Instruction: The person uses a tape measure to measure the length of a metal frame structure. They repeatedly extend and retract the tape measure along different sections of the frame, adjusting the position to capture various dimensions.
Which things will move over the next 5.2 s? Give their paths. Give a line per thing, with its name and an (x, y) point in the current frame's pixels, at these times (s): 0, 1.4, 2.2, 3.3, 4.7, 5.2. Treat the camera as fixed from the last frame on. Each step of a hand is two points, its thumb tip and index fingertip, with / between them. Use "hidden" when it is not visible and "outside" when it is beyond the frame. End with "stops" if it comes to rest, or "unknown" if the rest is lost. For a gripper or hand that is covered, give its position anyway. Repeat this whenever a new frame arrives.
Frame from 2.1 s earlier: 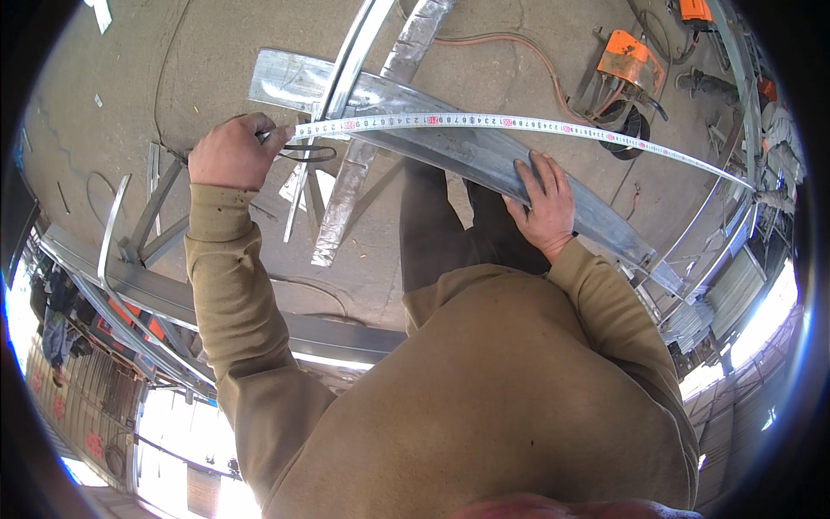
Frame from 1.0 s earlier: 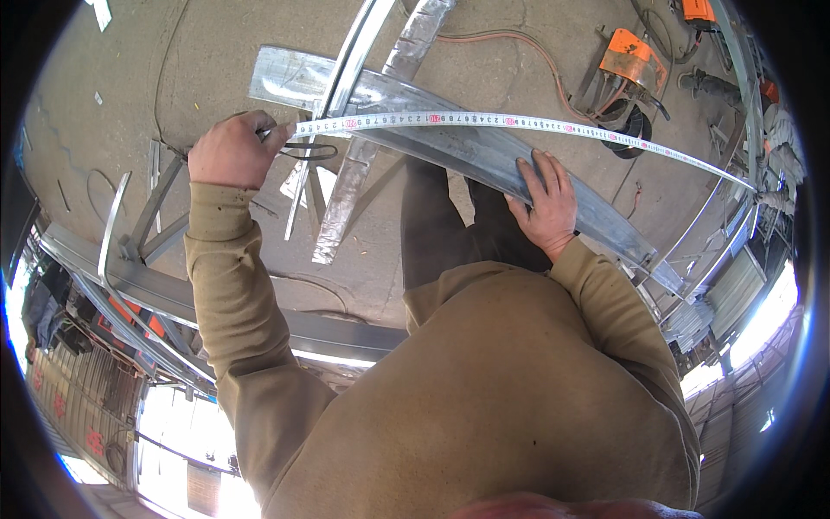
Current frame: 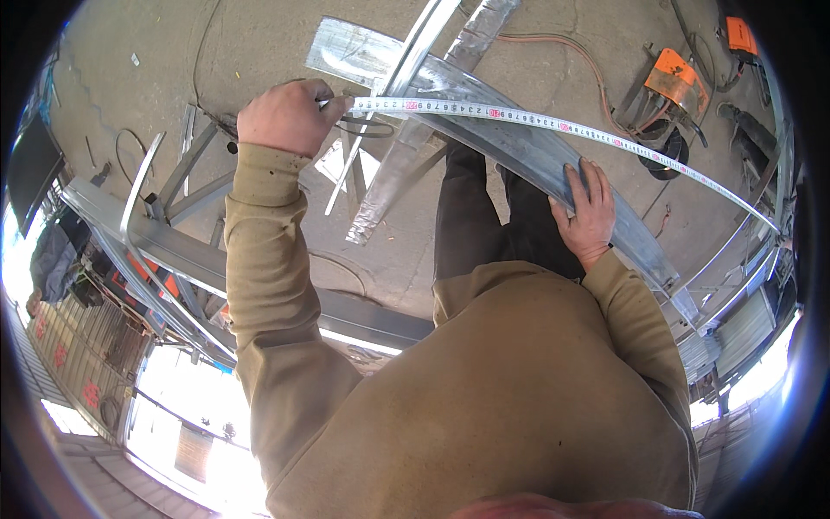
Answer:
tape measure with white blade: (328, 101) (458, 280) (630, 291) (629, 254) (623, 262) (629, 263)
left hand: (346, 104)/(322, 103) (454, 261)/(432, 248) (636, 299)/(624, 284) (628, 256)/(616, 235) (627, 270)/(617, 248) (637, 274)/(628, 249)
right hand: (557, 200)/(570, 168) (654, 246)/(630, 233) (655, 286)/(644, 275) (673, 265)/(661, 249) (652, 264)/(639, 251) (655, 262)/(641, 254)

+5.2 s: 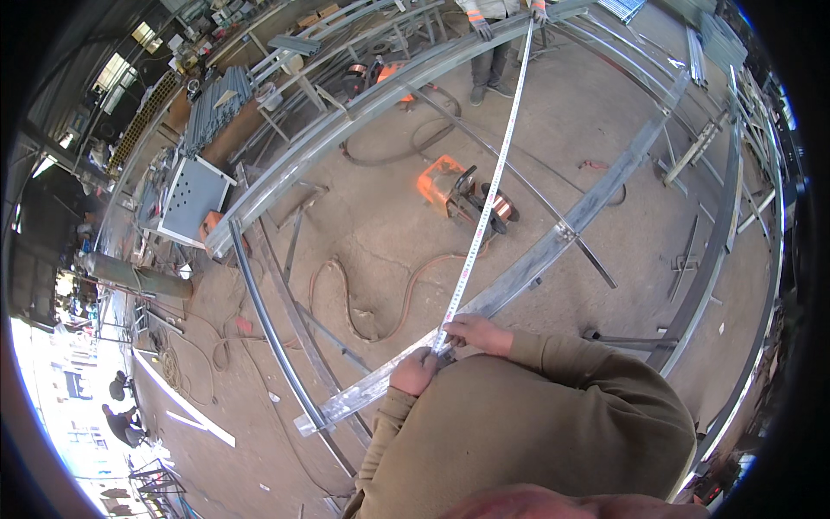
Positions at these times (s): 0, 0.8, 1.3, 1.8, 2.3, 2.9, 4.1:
tape measure with white blade: (433, 356) (438, 352) (440, 355) (439, 355) (436, 355) (436, 357) (449, 379)
left hand: (434, 354)/(430, 352) (442, 354)/(438, 353) (444, 355)/(440, 354) (440, 354)/(437, 355) (438, 354)/(434, 353) (440, 355)/(435, 353) (458, 375)/(451, 375)
right hand: (445, 327)/(444, 336) (452, 329)/(453, 338) (453, 330)/(452, 341) (450, 331)/(450, 342) (446, 331)/(444, 341) (447, 332)/(447, 344) (579, 269)/(588, 250)

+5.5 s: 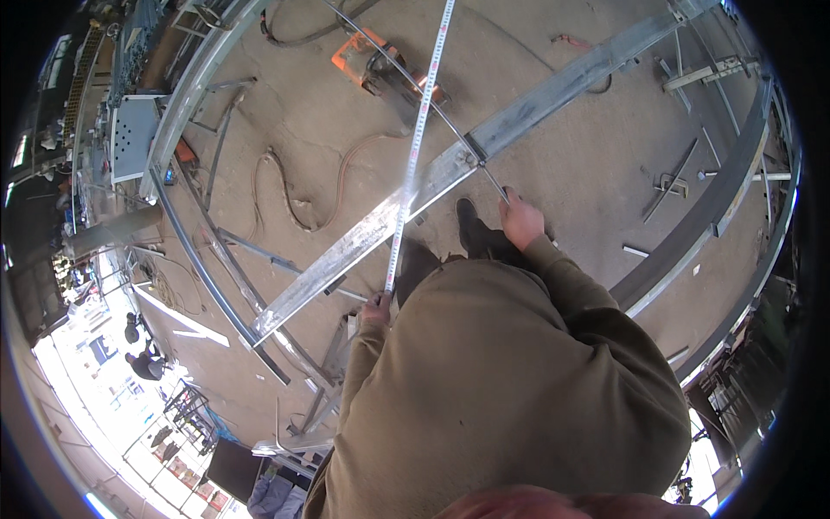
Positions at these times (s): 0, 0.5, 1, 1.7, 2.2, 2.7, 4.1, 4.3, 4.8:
tape measure with white blade: (384, 300) (382, 299) (385, 299) (390, 282) (390, 277) (393, 276) (319, 293) stops
left hand: (387, 290)/(388, 295) (387, 291)/(387, 295) (389, 291)/(388, 294) (393, 275)/(395, 278) (393, 271)/(395, 275) (396, 272)/(397, 275) (321, 293)/(320, 291) stops
right hand: (501, 203)/(506, 190) (500, 200)/(505, 190) (500, 200)/(503, 189) (503, 198)/(506, 189) (503, 199)/(506, 192) (507, 198)/(509, 191) (412, 180)/(419, 173) stops

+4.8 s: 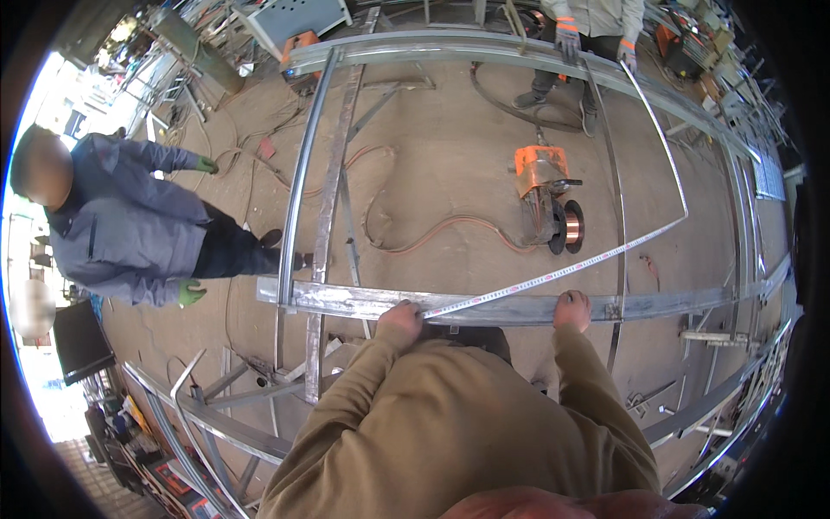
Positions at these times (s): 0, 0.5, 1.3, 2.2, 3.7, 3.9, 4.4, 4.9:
tape measure with white blade: (416, 315) (423, 312) (422, 311) (423, 311) hidden (397, 312) (414, 308) (409, 307)

